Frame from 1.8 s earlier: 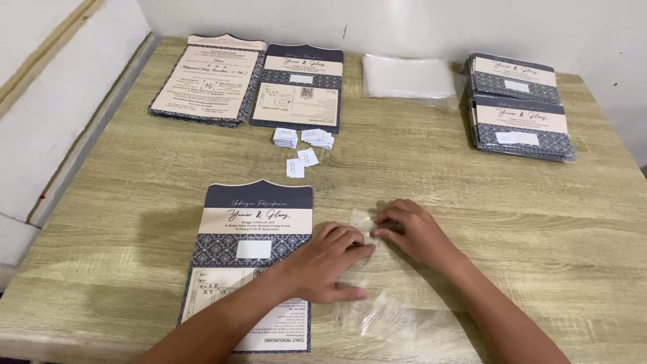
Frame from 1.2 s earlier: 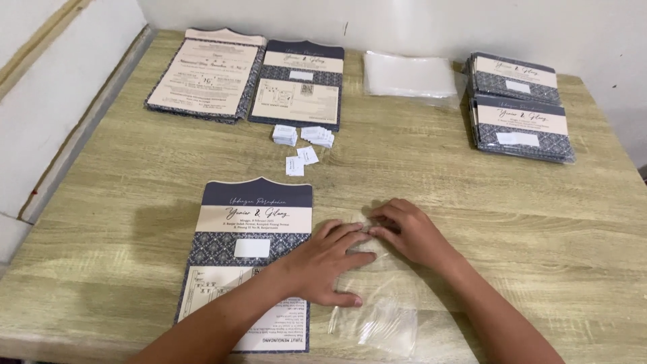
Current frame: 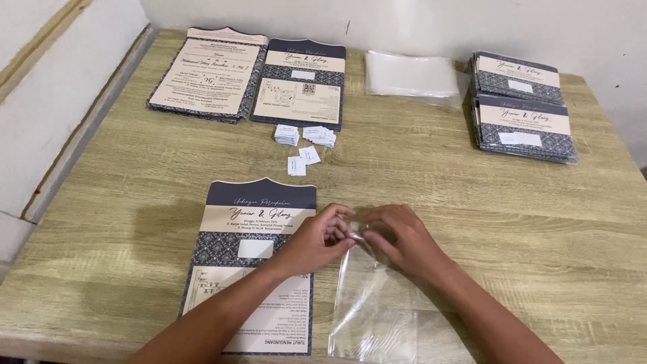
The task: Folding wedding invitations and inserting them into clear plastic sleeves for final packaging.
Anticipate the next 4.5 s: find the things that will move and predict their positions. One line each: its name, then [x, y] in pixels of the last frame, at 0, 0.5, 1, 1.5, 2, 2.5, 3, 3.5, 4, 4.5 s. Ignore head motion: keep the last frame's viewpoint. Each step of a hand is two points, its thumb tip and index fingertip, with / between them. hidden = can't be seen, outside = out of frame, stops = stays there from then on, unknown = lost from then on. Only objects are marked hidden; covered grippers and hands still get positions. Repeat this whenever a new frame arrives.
clear plastic sleeve: [374, 295] [361, 295] [367, 295] [359, 293] [371, 253] [380, 241] [381, 283] [375, 281] [371, 284] [368, 284]
left hand: [352, 245]/[355, 214] [349, 241]/[354, 212] [348, 239]/[354, 223] [348, 236]/[354, 221] [353, 245]/[341, 191] [357, 257]/[366, 240] [364, 268]/[360, 246] [360, 278]/[362, 246] [362, 282]/[362, 250] [359, 281]/[377, 256]
right hand: [364, 237]/[362, 224] [367, 240]/[362, 223] [370, 240]/[360, 222] [369, 250]/[361, 226] [392, 221]/[394, 185] [404, 233]/[399, 229] [379, 242]/[383, 220] [389, 230]/[387, 214] [380, 246]/[380, 227] [384, 234]/[384, 230]

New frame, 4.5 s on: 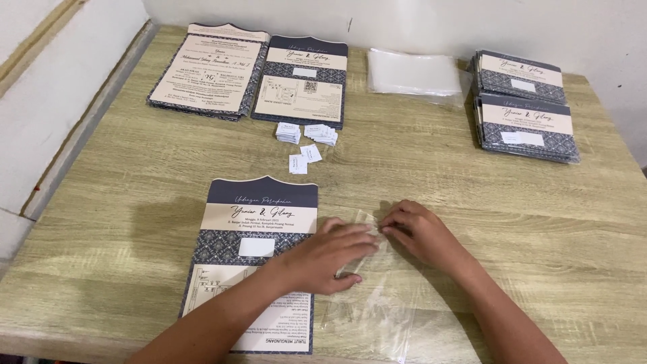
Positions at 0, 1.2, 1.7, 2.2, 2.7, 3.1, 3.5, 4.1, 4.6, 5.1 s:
left hand: [360, 280]/[378, 254] [362, 285]/[385, 267] [366, 291]/[388, 274] [365, 292]/[372, 273] [378, 306]/[386, 268] [377, 313]/[389, 273] [375, 312]/[386, 272] [378, 289]/[390, 265] [363, 251]/[363, 235] [362, 253]/[360, 231]
right hand: [385, 232]/[385, 228] [382, 223]/[379, 214] [381, 218]/[381, 215] [394, 213]/[392, 220] [388, 241]/[387, 243] [396, 223]/[391, 221] [397, 237]/[400, 241] [409, 235]/[404, 232] [399, 242]/[397, 232] [392, 230]/[389, 227]

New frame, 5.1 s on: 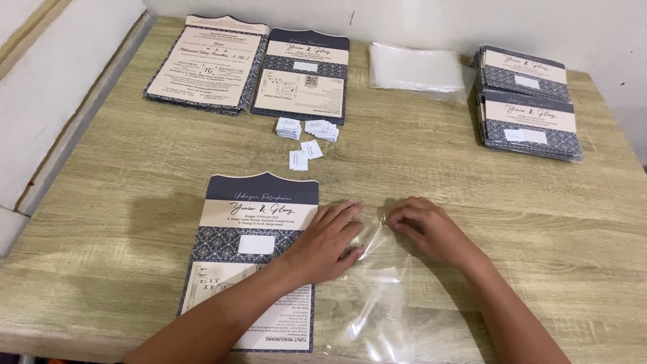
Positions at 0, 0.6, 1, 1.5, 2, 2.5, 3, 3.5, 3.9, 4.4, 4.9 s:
clear plastic sleeve: [370, 281] [405, 265] [407, 262] [413, 247] [385, 194] [389, 195] [386, 206] [397, 201] stops
left hand: [363, 251]/[361, 228] [354, 239]/[358, 225] [353, 233]/[357, 226] [353, 235]/[357, 230] [342, 218]/[343, 208] [343, 225]/[347, 210] [345, 228]/[347, 217] [348, 231]/[352, 212] [342, 230]/[350, 205] [279, 203]/[266, 172] [240, 247]/[227, 183]
right hand: [393, 228]/[390, 224] [385, 240]/[381, 221] [390, 239]/[383, 220] [400, 222]/[382, 214] [409, 218]/[424, 198] [410, 237]/[434, 212] [407, 205]/[423, 183] [410, 204]/[427, 184] [405, 205]/[426, 184] [399, 205]/[417, 180] [369, 243]/[364, 234]

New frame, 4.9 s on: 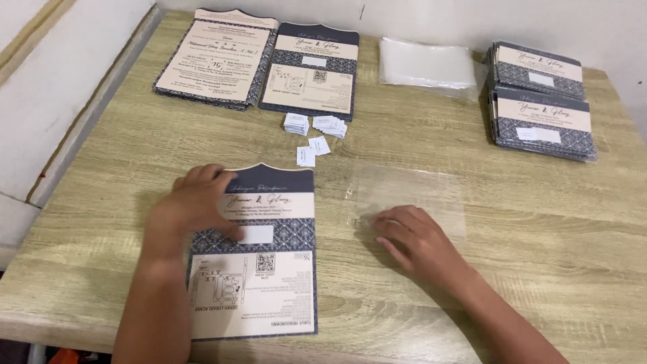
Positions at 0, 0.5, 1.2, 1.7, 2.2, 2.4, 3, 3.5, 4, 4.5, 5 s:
navy and cream wedding invitation: [253, 252] [259, 255] [288, 225] [321, 239] [302, 272] [295, 259] [291, 249] [296, 265] [304, 293] [335, 277] [337, 277]
left hand: [247, 242]/[235, 178] [249, 251]/[241, 185] [284, 215]/[287, 214] [270, 216]/[278, 198] [271, 258]/[255, 229] [270, 256]/[266, 206] [270, 308]/[291, 248] [271, 314]/[292, 263] [307, 273]/[320, 223] [332, 251]/[330, 238] [330, 250]/[322, 236]
right hand: [377, 241]/[371, 232] [304, 295]/[313, 230] [383, 233]/[375, 196] [359, 252]/[356, 200] [324, 273]/[320, 265] [313, 298]/[306, 276] [310, 340]/[284, 290] [369, 228]/[363, 205] [353, 273]/[359, 248] [357, 261]/[355, 243] [353, 266]/[350, 242]

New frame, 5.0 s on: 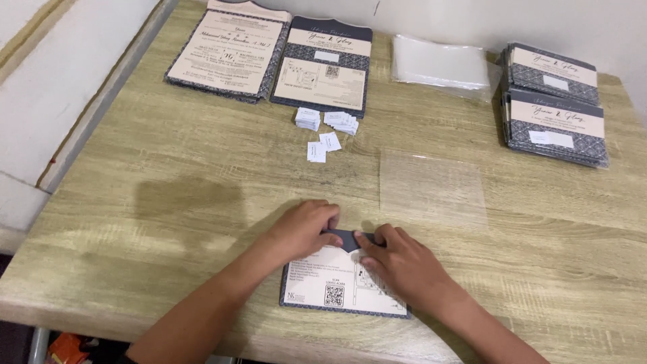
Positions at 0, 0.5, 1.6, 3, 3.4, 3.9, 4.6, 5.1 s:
clear plastic sleeve: [432, 193] [432, 193] [432, 193] [432, 193] [432, 193] [432, 193] [413, 214] [390, 263]
navy and cream wedding invitation: [346, 273] [344, 270] [364, 206] [370, 274] [362, 294] [421, 192] [444, 198] [465, 151]
left hand: [340, 246]/[332, 232] [300, 233]/[291, 218] [247, 177]/[335, 160] [349, 271]/[371, 245] [362, 279]/[371, 243] [382, 228]/[389, 208] [365, 212]/[364, 193] [358, 200]/[366, 184]
right hand: [363, 263]/[359, 239] [402, 252]/[401, 247] [429, 225]/[410, 214] [422, 284]/[394, 214] [409, 268]/[382, 219] [459, 190]/[454, 171] [468, 190]/[462, 171] [468, 193]/[465, 169]

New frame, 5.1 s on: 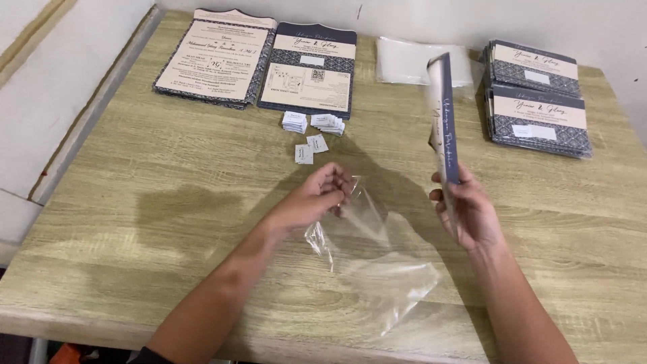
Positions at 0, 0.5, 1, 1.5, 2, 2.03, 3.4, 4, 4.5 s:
clear plastic sleeve: [372, 258] [330, 293] [328, 296] [328, 296] [328, 296] [328, 296] [324, 249] [310, 225] [311, 225]
navy and cream wedding invitation: [445, 147] [412, 143] [418, 154] [410, 196] [430, 232] [433, 226] [395, 211] [430, 186] [449, 187]
left hand: [343, 198]/[350, 183] [358, 240]/[354, 213] [370, 227]/[361, 181] [361, 242]/[374, 236] [370, 278]/[385, 261] [368, 271]/[378, 255] [355, 250]/[359, 231] [360, 252]/[358, 228] [361, 256]/[355, 234]
right hand: [451, 187]/[446, 164] [420, 200]/[419, 177] [398, 221]/[397, 196] [422, 227]/[415, 191] [443, 254]/[404, 215] [447, 245]/[409, 206] [409, 209]/[389, 197] [424, 185]/[426, 171] [449, 181]/[451, 167]

